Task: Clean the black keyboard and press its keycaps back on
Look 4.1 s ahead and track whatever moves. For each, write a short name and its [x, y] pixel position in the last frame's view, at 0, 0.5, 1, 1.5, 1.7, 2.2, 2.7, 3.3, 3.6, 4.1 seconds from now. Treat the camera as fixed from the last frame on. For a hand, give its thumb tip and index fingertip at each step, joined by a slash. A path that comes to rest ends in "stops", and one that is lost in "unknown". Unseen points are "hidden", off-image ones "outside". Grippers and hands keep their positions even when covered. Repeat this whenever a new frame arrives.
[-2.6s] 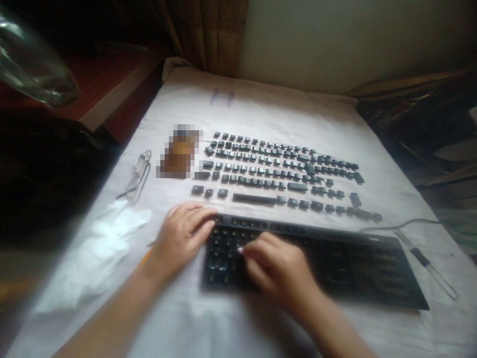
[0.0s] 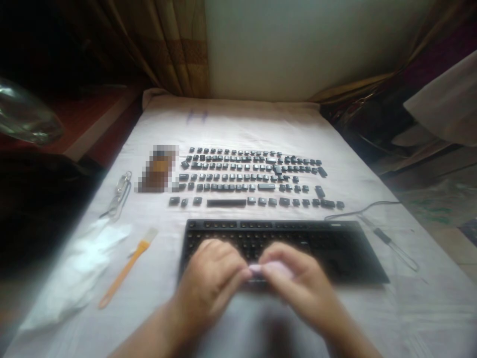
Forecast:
small pink cleaning tool: [267, 270] [254, 239] [262, 237] [246, 238] [249, 242] [255, 258] [254, 237] [263, 257] [261, 230] [267, 247]
left hand: [244, 268]/[243, 274] [185, 219]/[185, 219] [188, 222]/[194, 218] stops
right hand: [263, 263]/[263, 273] [264, 239]/[260, 244] [269, 236]/[267, 242] [254, 240]/[251, 246] [258, 245]/[254, 252] [265, 257]/[258, 263] [262, 241]/[255, 243] [275, 256]/[266, 260] [270, 236]/[262, 237] [278, 253]/[267, 254]

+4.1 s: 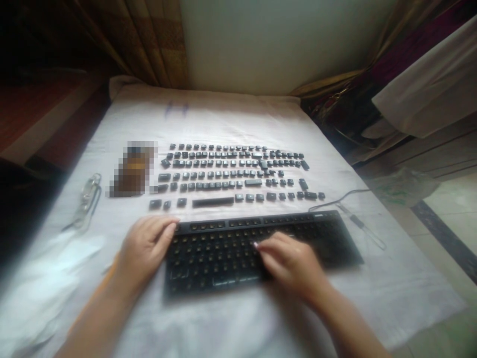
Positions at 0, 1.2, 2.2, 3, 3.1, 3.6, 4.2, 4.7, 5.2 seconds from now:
small pink cleaning tool: [256, 245] [258, 259] [263, 248] [266, 264] [266, 264] [274, 255] [270, 252] [275, 265] [283, 252]
right hand: [267, 249]/[257, 251] [264, 265]/[256, 264] [271, 253]/[264, 253] [274, 270]/[266, 274] [273, 272]/[265, 276] [282, 258]/[274, 261] [279, 256]/[270, 258] [282, 271]/[274, 272] [292, 255]/[284, 257]

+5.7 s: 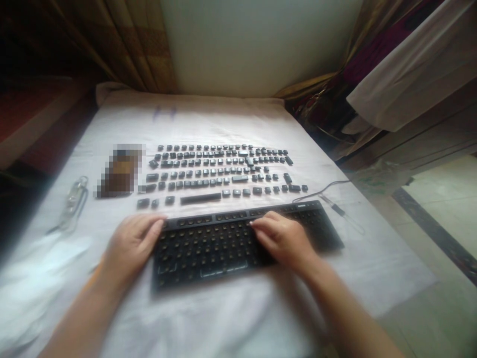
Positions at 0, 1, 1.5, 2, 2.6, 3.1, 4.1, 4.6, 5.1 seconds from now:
small pink cleaning tool: [252, 224] [265, 220] [265, 230] [273, 244] [274, 230] [270, 244] [276, 241] [279, 233] [274, 229]
right hand: [260, 228]/[252, 228] [272, 224]/[264, 225] [274, 233]/[265, 234] [283, 248]/[271, 249] [285, 231]/[276, 233] [281, 243]/[272, 247] [285, 243]/[276, 247] [285, 236]/[277, 238] [279, 232]/[273, 234]

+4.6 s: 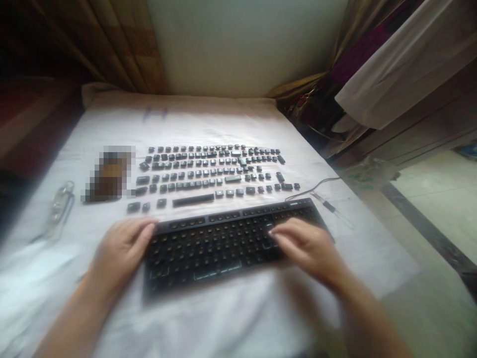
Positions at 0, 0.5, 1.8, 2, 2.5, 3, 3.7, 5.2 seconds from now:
small pink cleaning tool: [271, 233] [266, 229] [283, 225] [292, 213] [289, 224] [292, 218] [296, 238] [305, 251]
right hand: [276, 235]/[269, 238] [271, 231]/[266, 233] [290, 226]/[284, 228] [297, 216]/[291, 218] [298, 225]/[291, 227] [296, 220]/[292, 222] [303, 240]/[297, 243] [314, 249]/[308, 254]

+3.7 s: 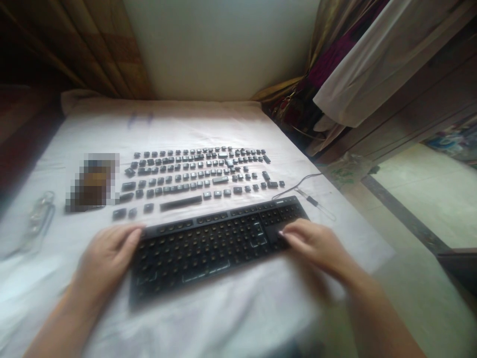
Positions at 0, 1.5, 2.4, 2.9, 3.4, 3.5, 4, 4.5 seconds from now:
small pink cleaning tool: [282, 233] [291, 244] [286, 206] [293, 228] [298, 234] [298, 235] [309, 236] [294, 215]
right hand: [288, 234]/[283, 238] [299, 241]/[294, 247] [289, 208]/[285, 210] [300, 229]/[293, 232] [305, 236]/[297, 238] [305, 236]/[298, 239] [313, 233]/[307, 238] [298, 216]/[292, 218]

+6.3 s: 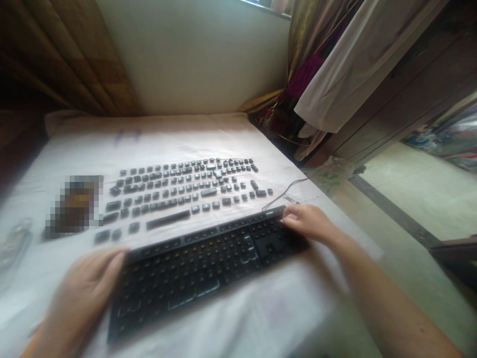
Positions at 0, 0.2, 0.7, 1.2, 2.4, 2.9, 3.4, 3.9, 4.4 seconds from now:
small pink cleaning tool: [282, 220] [291, 217] [282, 230] [291, 226] [309, 225] [288, 247] [312, 225] [307, 227] [307, 227]
left hand: [123, 258]/[126, 254] [123, 259]/[127, 253] [122, 259]/[126, 254] [122, 258]/[126, 254] [118, 261]/[131, 255] [115, 262]/[120, 243] [114, 271]/[119, 255] [111, 268]/[115, 252] [102, 272]/[114, 254]
right hand: [286, 219]/[284, 221] [292, 217]/[291, 220] [287, 227]/[285, 230] [297, 224]/[294, 226] [312, 226]/[309, 229] [292, 245]/[290, 248] [316, 225]/[311, 227] unknown

